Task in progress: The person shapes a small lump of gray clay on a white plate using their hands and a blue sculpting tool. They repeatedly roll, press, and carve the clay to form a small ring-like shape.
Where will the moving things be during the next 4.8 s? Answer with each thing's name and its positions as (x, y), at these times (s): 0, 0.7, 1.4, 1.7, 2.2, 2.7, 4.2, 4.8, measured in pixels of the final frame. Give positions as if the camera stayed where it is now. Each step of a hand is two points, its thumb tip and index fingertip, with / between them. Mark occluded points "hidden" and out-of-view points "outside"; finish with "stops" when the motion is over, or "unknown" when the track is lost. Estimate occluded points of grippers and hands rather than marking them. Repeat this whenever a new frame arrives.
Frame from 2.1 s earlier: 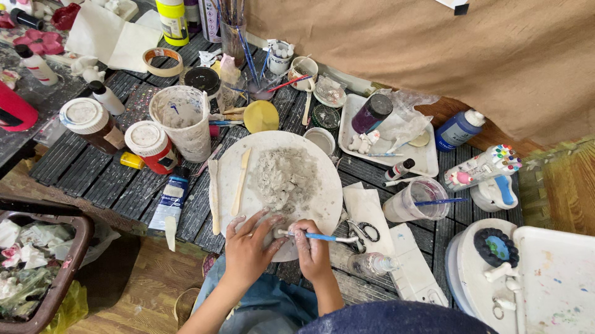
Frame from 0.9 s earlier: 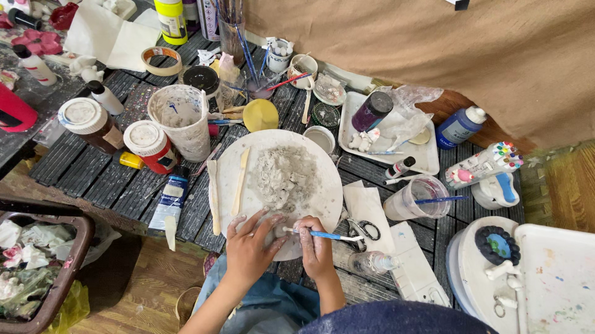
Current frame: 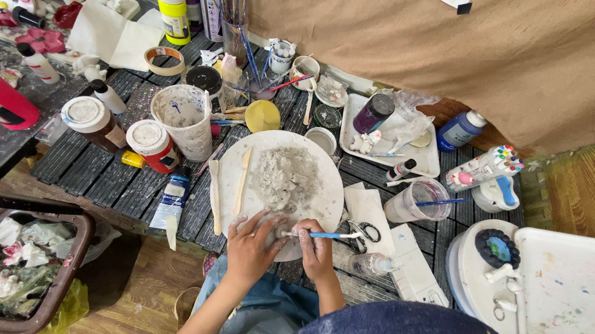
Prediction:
blue sculpting tool: (322, 235) (326, 233) (319, 251) (316, 256) (329, 246) (327, 245) (321, 236) (319, 239)
right hand: (302, 229)/(296, 231) (306, 226)/(300, 228) (306, 228)/(297, 222) (302, 234)/(297, 229) (313, 228)/(310, 222) (308, 227)/(305, 223) (299, 232)/(299, 227) (298, 233)/(295, 232)

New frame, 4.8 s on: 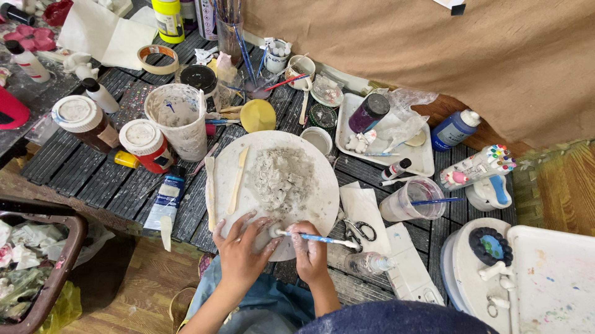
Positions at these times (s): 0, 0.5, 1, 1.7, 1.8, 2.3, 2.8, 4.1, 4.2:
blue sculpting tool: (316, 238) (318, 235) (317, 236) (341, 235) (343, 237) (302, 229) stops
small clear spray bottle: (366, 263) (366, 263) (366, 263) (366, 263) (366, 263) (366, 263) (373, 264) (332, 234) (345, 240)
right hand: (295, 232)/(291, 231) (296, 231)/(292, 231) (295, 230)/(290, 230) (323, 229)/(321, 224) (324, 228)/(322, 223) (314, 236)/(317, 220) (359, 258)/(387, 250) (314, 235)/(328, 212) (323, 237)/(347, 218)

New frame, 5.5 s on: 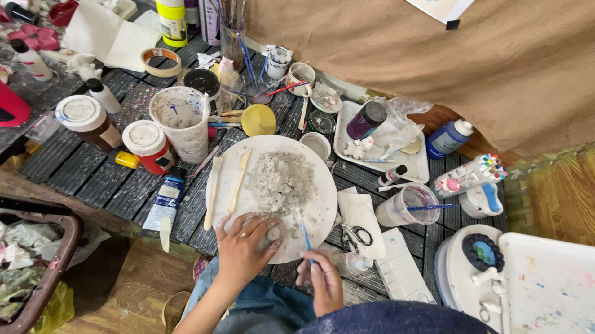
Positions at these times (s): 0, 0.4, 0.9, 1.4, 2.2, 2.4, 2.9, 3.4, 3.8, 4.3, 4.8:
blue sculpting tool: (307, 241) (304, 240) (310, 241) (312, 242) (315, 238) (323, 238) (319, 230) (296, 237) (310, 234) (309, 239) (310, 231)
left hand: (279, 241)/(273, 222) (279, 240)/(271, 221) (279, 244)/(269, 221) (279, 241)/(272, 222) (278, 241)/(272, 221) (279, 241)/(271, 221) (271, 241)/(270, 221) (265, 249)/(254, 222) (264, 257)/(257, 232) (276, 247)/(268, 219) (281, 247)/(274, 214)
right hand: (309, 264)/(303, 251) (301, 250)/(305, 242) (303, 232)/(301, 231) (307, 233)/(300, 236) (308, 231)/(298, 235) (317, 228)/(307, 232) (312, 223)/(306, 214) (287, 239)/(288, 223) (300, 230)/(302, 219) (299, 235)/(300, 224) (305, 232)/(304, 209)

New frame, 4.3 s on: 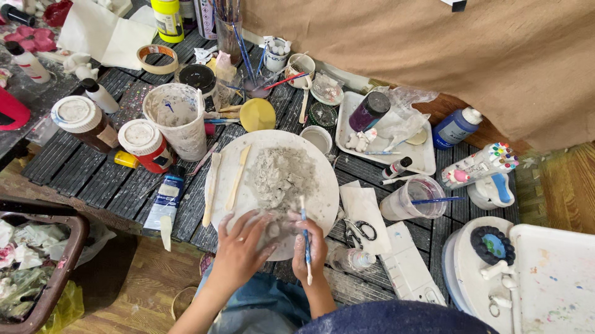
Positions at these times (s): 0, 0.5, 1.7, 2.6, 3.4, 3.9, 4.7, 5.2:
blue sculpting tool: (306, 239) (307, 230) stops
tiny gray clay ball: hidden hidden (292, 216) (299, 233) hidden hidden (274, 264) (276, 264)
left hand: (275, 246)/(267, 218) (281, 246)/(273, 213) (267, 212)/(263, 189) (253, 220)/(258, 203) (232, 214)/(270, 194) (268, 258)/(259, 214) (245, 217)/(288, 200) (235, 220)/(270, 202)
right hand: (299, 234)/(299, 221) (305, 230)/(303, 207) (287, 217)/(299, 213) (299, 238)/(303, 231) (264, 264)/(264, 231) (240, 276)/(265, 217) (299, 250)/(305, 221) (267, 273)/(280, 258)

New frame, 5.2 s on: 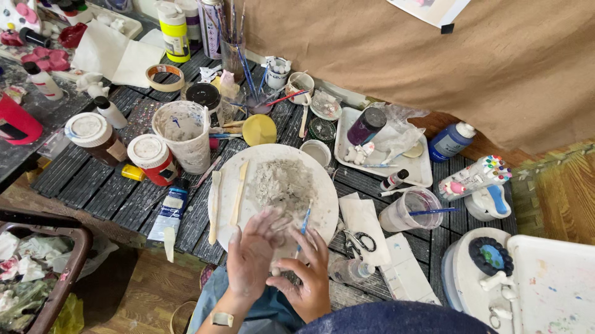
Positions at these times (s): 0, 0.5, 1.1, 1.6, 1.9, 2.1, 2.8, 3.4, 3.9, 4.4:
tiny gray clay ball: (275, 271) (285, 261) (291, 260) (289, 263) (291, 262) (293, 264) (287, 263) (292, 262) (300, 253) (311, 251)
left hand: (236, 228)/(270, 210) (279, 261)/(287, 243) (277, 253)/(285, 229) (283, 273)/(292, 252) (288, 273)/(292, 253) (285, 277)/(295, 256) (285, 277)/(288, 255) (289, 272)/(293, 252) (258, 234)/(254, 205) (262, 213)/(262, 194)
right hand: (267, 280)/(279, 265) (286, 267)/(298, 253) (295, 263)/(300, 252) (296, 266)/(299, 255) (294, 264)/(299, 251) (293, 267)/(298, 245) (292, 267)/(291, 257) (294, 266)/(296, 253) (300, 256)/(305, 245) (317, 246)/(305, 247)

